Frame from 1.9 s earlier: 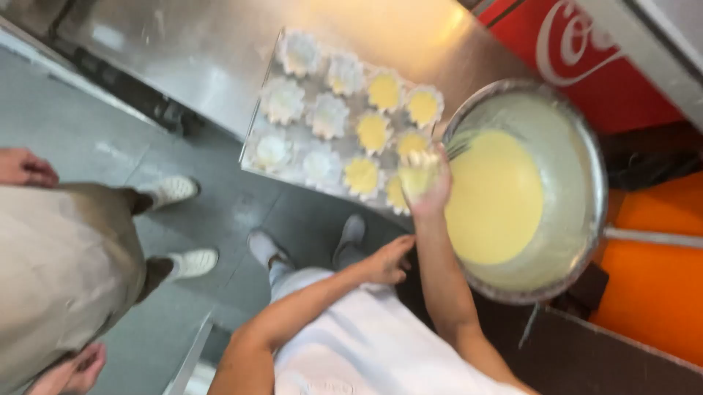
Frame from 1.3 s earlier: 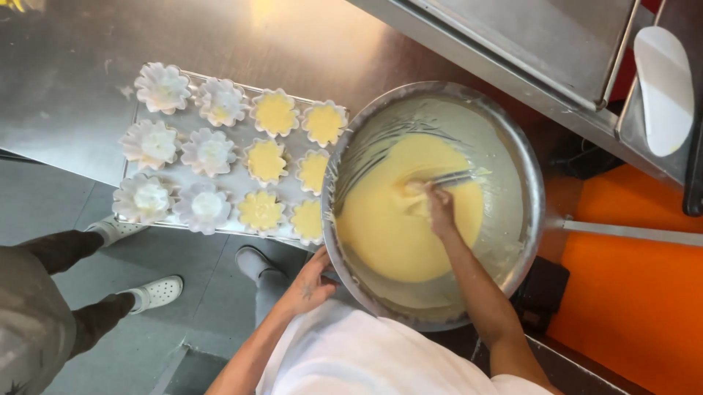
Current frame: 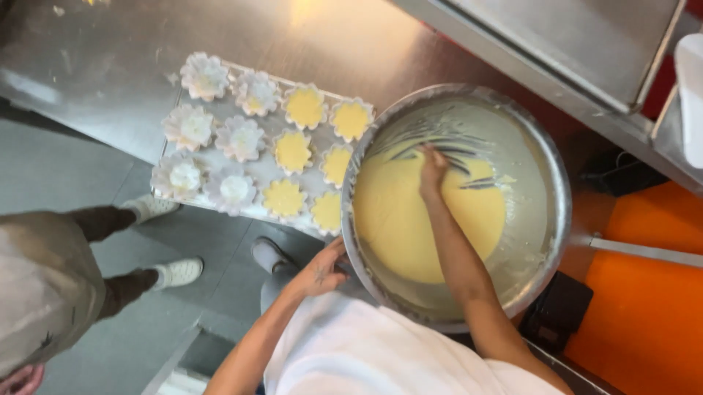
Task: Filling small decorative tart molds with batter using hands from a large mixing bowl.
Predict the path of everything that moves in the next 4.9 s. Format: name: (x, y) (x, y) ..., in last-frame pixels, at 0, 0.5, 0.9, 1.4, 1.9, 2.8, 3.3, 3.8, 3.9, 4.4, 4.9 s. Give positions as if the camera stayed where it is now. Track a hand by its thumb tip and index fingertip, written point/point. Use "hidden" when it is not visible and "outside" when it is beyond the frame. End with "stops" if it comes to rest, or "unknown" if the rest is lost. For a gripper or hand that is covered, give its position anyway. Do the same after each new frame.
left hand: (353, 276)/(365, 239) (332, 284)/(345, 245) (270, 304)/(278, 267) (327, 282)/(339, 244) (340, 282)/(347, 239) (320, 287)/(329, 246) (328, 273)/(348, 237) (264, 281)/(275, 242) (262, 278)/(272, 239) (320, 267)/(334, 226) (325, 269)/(335, 228)
right hand: (426, 144)/(421, 146) (369, 182)/(352, 197) (208, 169)/(214, 181) (384, 165)/(391, 172) (372, 185)/(368, 190) (373, 167)/(380, 180) (365, 173)/(364, 171) (221, 98)/(221, 113) (229, 88)/(224, 102) (415, 140)/(419, 152) (360, 158)/(348, 175)

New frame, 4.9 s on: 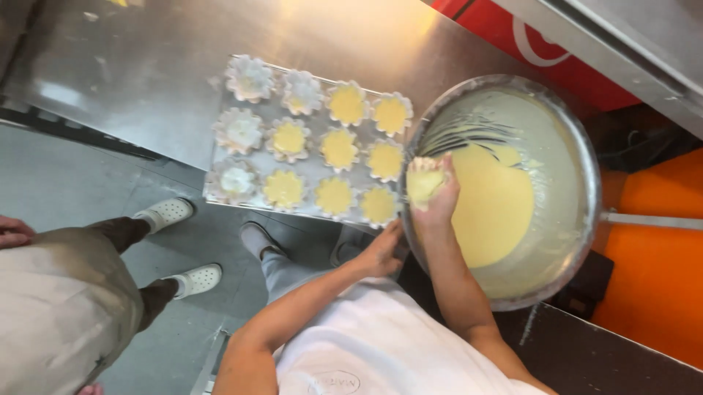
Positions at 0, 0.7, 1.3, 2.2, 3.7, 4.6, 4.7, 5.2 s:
left hand: (402, 263)/(410, 222) (386, 259)/(391, 222) (410, 252)/(420, 215) (387, 251)/(396, 213) (390, 251)/(399, 214) (334, 251)/(347, 213) (318, 251)/(325, 210) (376, 244)/(383, 204)
right hand: (443, 154)/(435, 171) (414, 102)/(416, 112) (427, 157)/(422, 161) (464, 105)/(465, 114) (468, 130)/(475, 130) (275, 20)/(271, 40) (272, 0)/(271, 18) (454, 116)/(455, 125)

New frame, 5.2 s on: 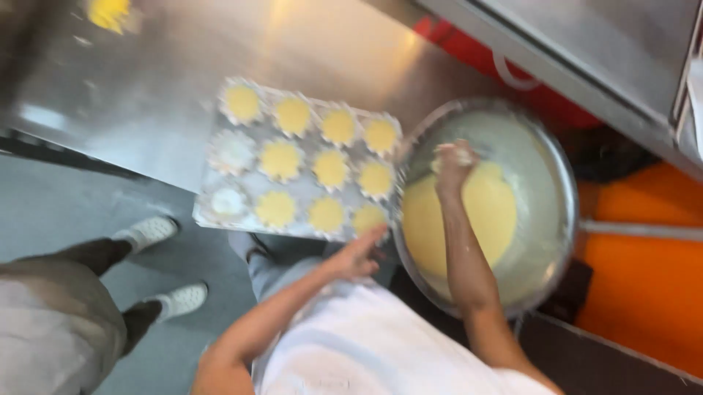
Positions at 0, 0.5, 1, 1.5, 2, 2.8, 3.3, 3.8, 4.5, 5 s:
left hand: (377, 264)/(383, 225) (401, 268)/(408, 234) (321, 273)/(328, 234) (375, 275)/(382, 240) (400, 274)/(408, 234) (343, 295)/(353, 265) (404, 284)/(404, 246) (373, 296)/(387, 264) (352, 295)/(360, 261) (402, 288)/(405, 254)
right hand: (449, 140)/(451, 149) (414, 179)/(412, 182) (251, 51)/(258, 74) (421, 126)/(431, 137) (413, 183)/(409, 188) (262, 119)/(260, 133) (447, 167)/(444, 173) (397, 166)/(382, 170) (360, 145)/(369, 159) (406, 184)/(404, 188)

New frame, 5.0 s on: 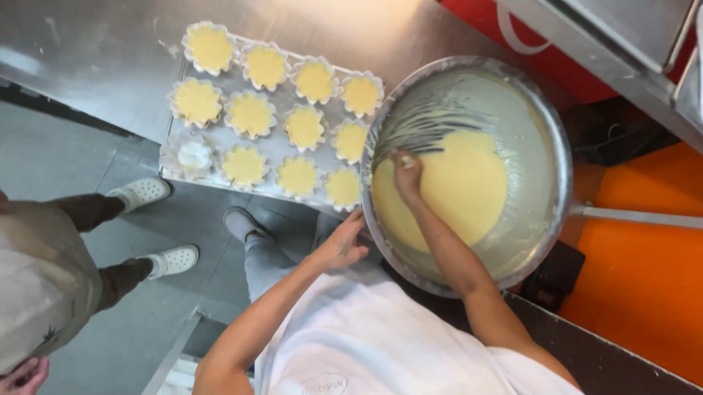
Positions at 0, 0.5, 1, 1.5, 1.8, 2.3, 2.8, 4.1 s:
left hand: (377, 252)/(383, 217) (309, 275)/(319, 238) (309, 274)/(319, 240) (374, 255)/(392, 225) (390, 254)/(397, 223) (374, 256)/(386, 224) (388, 250)/(392, 231) (163, 219)/(173, 211)
right hand: (397, 152)/(395, 156) (253, 137)/(248, 147) (248, 123)/(252, 125) (505, 148)/(509, 145) (489, 148)/(486, 150) (416, 171)/(410, 178) (425, 139)/(421, 139) (243, 110)/(235, 135)

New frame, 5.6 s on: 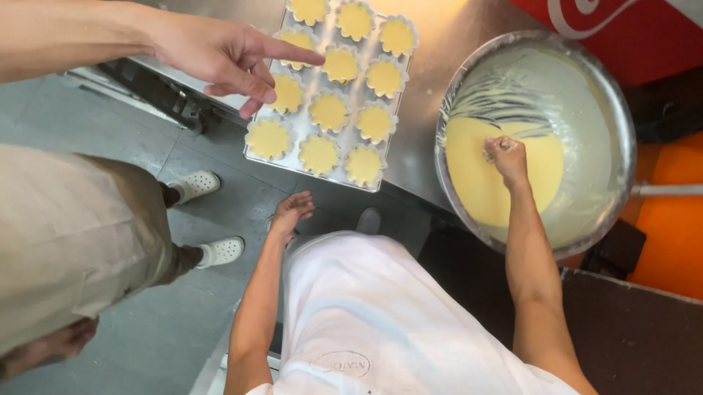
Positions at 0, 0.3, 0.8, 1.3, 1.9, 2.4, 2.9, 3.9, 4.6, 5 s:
left hand: (313, 204)/(310, 193) (323, 197)/(323, 185) (283, 226)/(282, 221) (278, 217)/(275, 210) (280, 212)/(279, 205) (273, 216)/(272, 207) (261, 232)/(259, 222) (281, 227)/(281, 216) (342, 168)/(340, 164) (349, 186)/(338, 169)
right hand: (485, 141)/(489, 149) (524, 134)/(520, 143) (599, 143)/(580, 157) (395, 121)/(416, 136) (387, 112)/(401, 131) (367, 67)/(369, 86) (322, 65)/(329, 65) (376, 39)/(353, 45) (549, 146)/(542, 146) (540, 147)/(537, 145)

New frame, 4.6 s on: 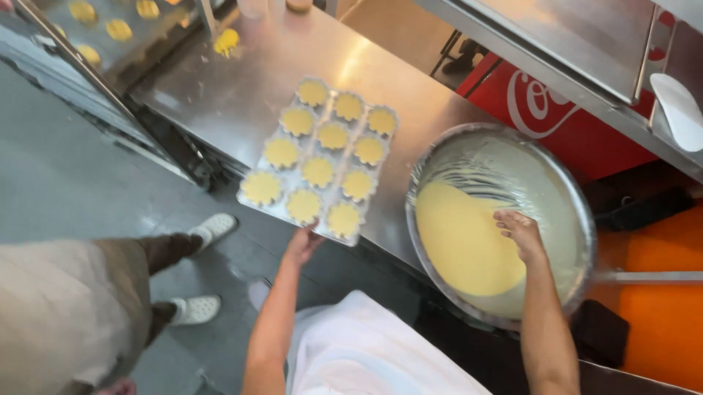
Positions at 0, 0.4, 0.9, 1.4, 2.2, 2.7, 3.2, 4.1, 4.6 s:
metal baking tray of fluted tart molds: (323, 156) (322, 165) (316, 179) (297, 193) outside outside hidden hidden hidden
left hand: (320, 218)/(320, 216) (323, 234)/(316, 219) (317, 252)/(310, 261) (298, 305)/(272, 273) unknown
right hand: (503, 213)/(498, 213) (498, 215)/(497, 215) (496, 226)/(495, 226) (490, 216)/(486, 215) (495, 227)/(489, 226) (495, 216)/(489, 213) (474, 216)/(470, 216) (499, 230)/(494, 225) (536, 267)/(531, 259)

